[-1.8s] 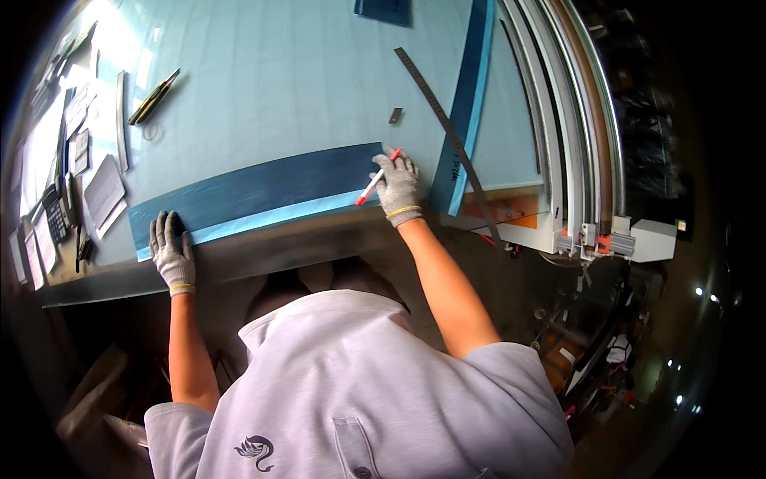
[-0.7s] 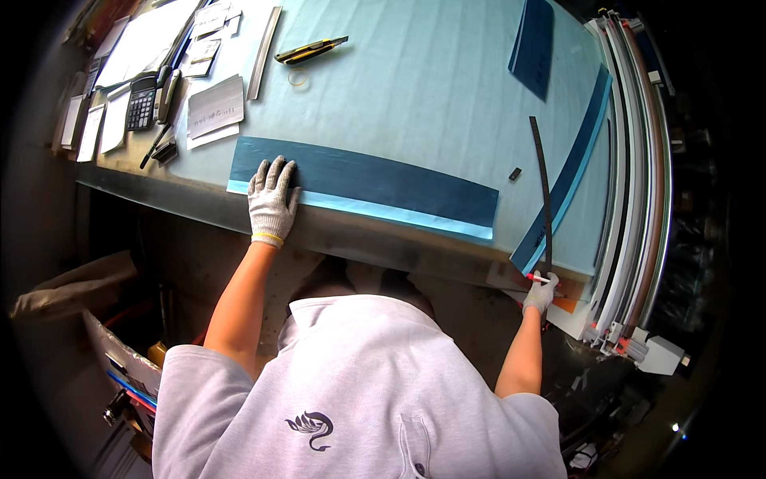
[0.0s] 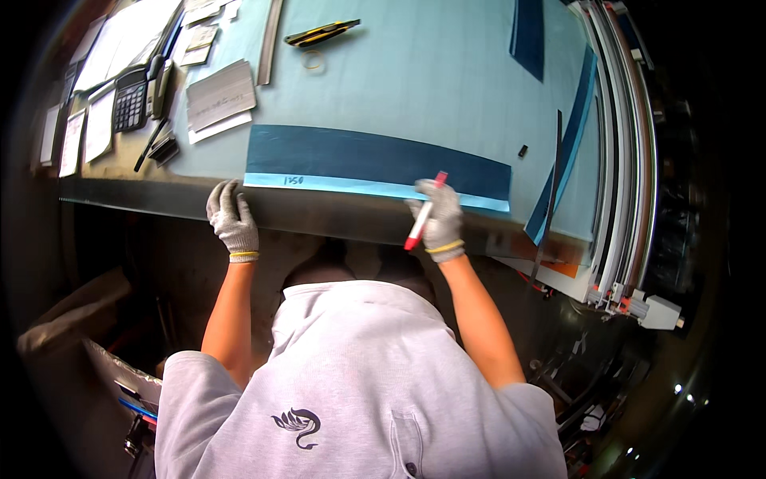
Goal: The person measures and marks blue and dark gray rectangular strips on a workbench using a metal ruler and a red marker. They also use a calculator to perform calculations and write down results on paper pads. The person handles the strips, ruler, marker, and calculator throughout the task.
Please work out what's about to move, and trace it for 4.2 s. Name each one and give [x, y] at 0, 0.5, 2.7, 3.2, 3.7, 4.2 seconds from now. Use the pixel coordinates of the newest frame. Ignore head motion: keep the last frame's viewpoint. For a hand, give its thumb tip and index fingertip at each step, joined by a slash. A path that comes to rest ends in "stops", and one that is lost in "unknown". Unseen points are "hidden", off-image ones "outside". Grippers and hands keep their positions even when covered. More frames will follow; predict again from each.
red and white marker: [425, 211] [322, 190] [495, 218] [504, 230] [535, 267] [457, 282]
blue protective film: [385, 160] [385, 160] [509, 205] [503, 209] [508, 267] [452, 289]
left hand: [246, 194]/[240, 179] [256, 203]/[255, 180] [258, 198]/[251, 171] [346, 194]/[360, 166] [504, 260]/[506, 219] [457, 286]/[451, 263]
right hand: [411, 202]/[420, 187] [309, 186]/[311, 178] [481, 214]/[509, 201] [508, 227]/[512, 220] [530, 255]/[533, 252] [446, 289]/[451, 269]

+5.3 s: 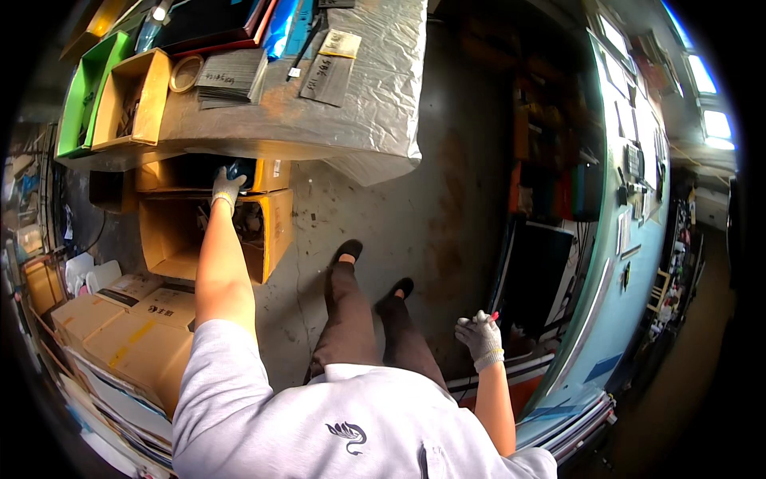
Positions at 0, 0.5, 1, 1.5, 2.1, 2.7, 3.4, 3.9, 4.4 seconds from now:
red and white marker: [490, 320] [505, 351] [497, 416] [558, 365] [547, 377] [546, 374] [547, 374] [550, 373] [489, 424]
left hand: [237, 173]/[218, 165] [278, 208]/[264, 204] [504, 236]/[506, 229] [564, 335]/[581, 324] [585, 275]/[602, 259] [584, 289]/[600, 282] [582, 298]/[599, 285] [588, 256]/[603, 245] [592, 256]/[606, 246]
right hand: [481, 309]/[474, 314] [508, 338]/[502, 333] [505, 413]/[502, 414] [560, 360]/[558, 366] [551, 368]/[550, 375] [550, 366]/[549, 373] [552, 366]/[550, 373] [555, 369]/[552, 374] [497, 420]/[490, 424]

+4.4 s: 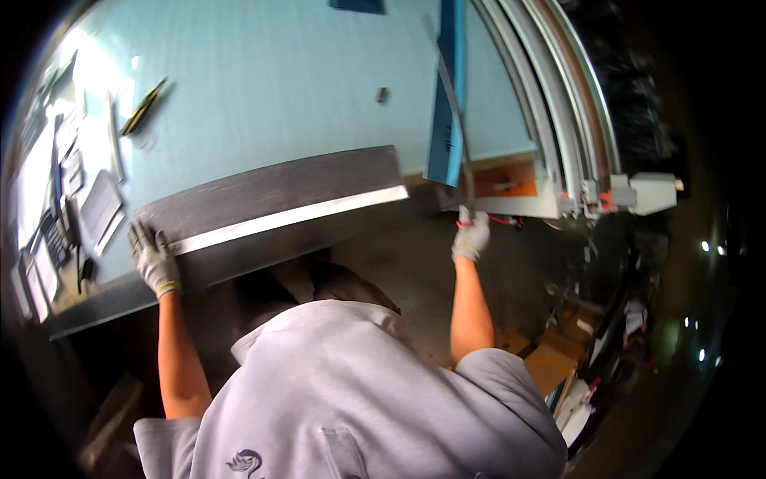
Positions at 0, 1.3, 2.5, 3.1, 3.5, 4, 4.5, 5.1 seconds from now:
red and white marker: [466, 224] [204, 233] [180, 231] [188, 236] [183, 235] [207, 230] [307, 234] [315, 208]
long metal ruler: [458, 122] [184, 254] [182, 241] [187, 246] [183, 242] [203, 234] [291, 228] [303, 208]
left hand: [159, 231]/[136, 218] [118, 266]/[111, 268] [126, 274]/[119, 277] [128, 275]/[120, 274] [123, 271]/[118, 277] [128, 265]/[122, 270] [132, 245]/[129, 247] [165, 251]/[149, 229]
right hand: [460, 210]/[467, 216] [186, 233]/[200, 223] [185, 253]/[169, 228] [193, 259]/[176, 235] [187, 255]/[171, 232] [209, 247]/[188, 229] [293, 248]/[284, 225] [304, 223]/[292, 201]

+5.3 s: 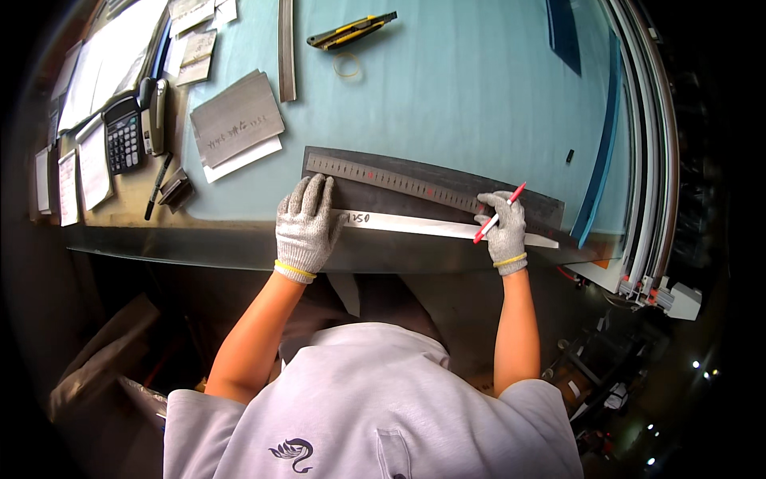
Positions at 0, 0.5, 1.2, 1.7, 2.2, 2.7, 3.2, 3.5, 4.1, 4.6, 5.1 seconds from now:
red and white marker: [499, 213] [501, 196] [501, 195] [500, 195] [498, 194] [500, 192] [501, 193] [456, 198] [429, 190] [426, 188] [471, 193]
long metal ruler: [455, 196] [439, 179] [437, 178] [437, 179] [441, 177] [440, 177] [440, 177] [439, 171] [441, 171] [442, 172] [448, 172]
right hand: [480, 221]/[483, 198] [480, 207]/[482, 182] [479, 206]/[482, 181] [479, 206]/[481, 181] [476, 201]/[478, 182] [480, 198]/[483, 181] [479, 192]/[489, 186] [440, 179]/[432, 164] [401, 170]/[409, 169] [399, 169]/[407, 170] [448, 173]/[451, 175]

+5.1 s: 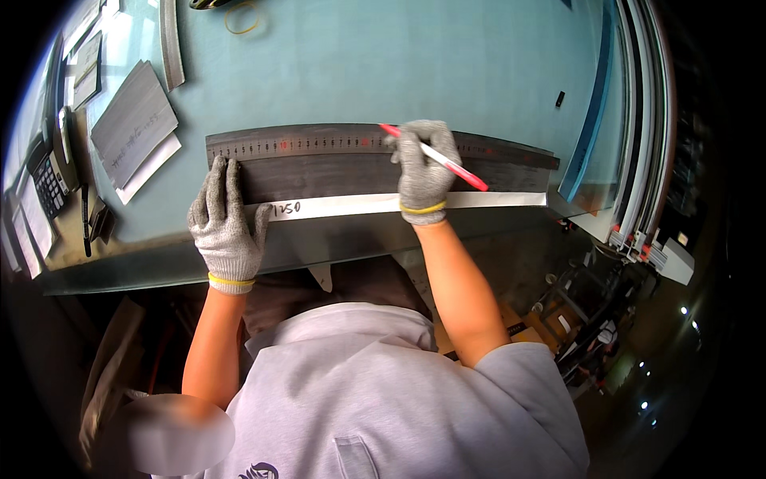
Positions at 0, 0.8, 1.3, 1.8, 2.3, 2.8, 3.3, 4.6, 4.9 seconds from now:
red and white marker: [433, 156] [465, 166] [462, 163] [464, 161] [477, 156] [411, 160] [72, 182] [67, 224] [71, 226]
long metal ruler: [391, 143] [402, 145] [408, 147] [409, 147] [409, 148] [390, 153] [387, 147] stops
right hand: [401, 132]/[404, 135] [434, 140]/[439, 141] [431, 138]/[441, 141] [434, 135]/[441, 141] [459, 129]/[457, 112] [391, 120]/[386, 113] [71, 185]/[63, 168] [68, 225]/[58, 213] [71, 225]/[60, 212]

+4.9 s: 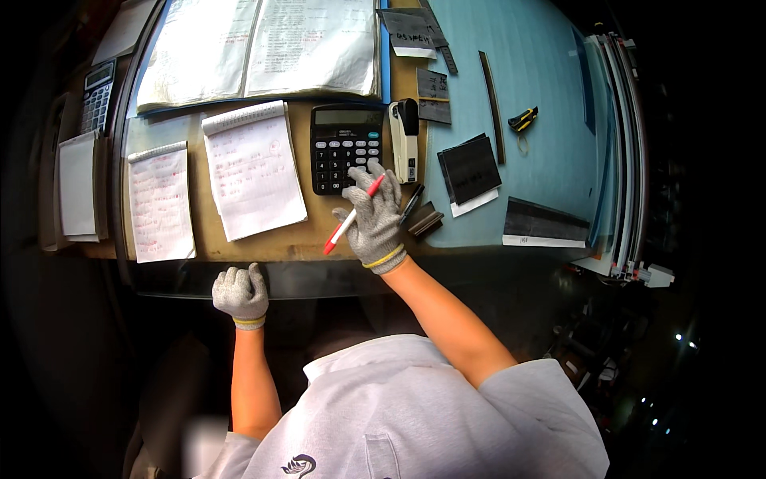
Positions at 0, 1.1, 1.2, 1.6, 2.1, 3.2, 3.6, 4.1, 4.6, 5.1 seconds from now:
red and white marker: [354, 213] [360, 210] [368, 215] [370, 220] [372, 211] [320, 210] [368, 220] [326, 212] [352, 210] [379, 220]
right hand: [334, 213]/[346, 192] [342, 207]/[351, 187] [350, 211]/[358, 193] [355, 214]/[362, 198] [356, 209]/[366, 184] [306, 214]/[311, 190] [350, 217]/[358, 198] [311, 215]/[317, 191] [338, 208]/[344, 187] [364, 216]/[370, 197]

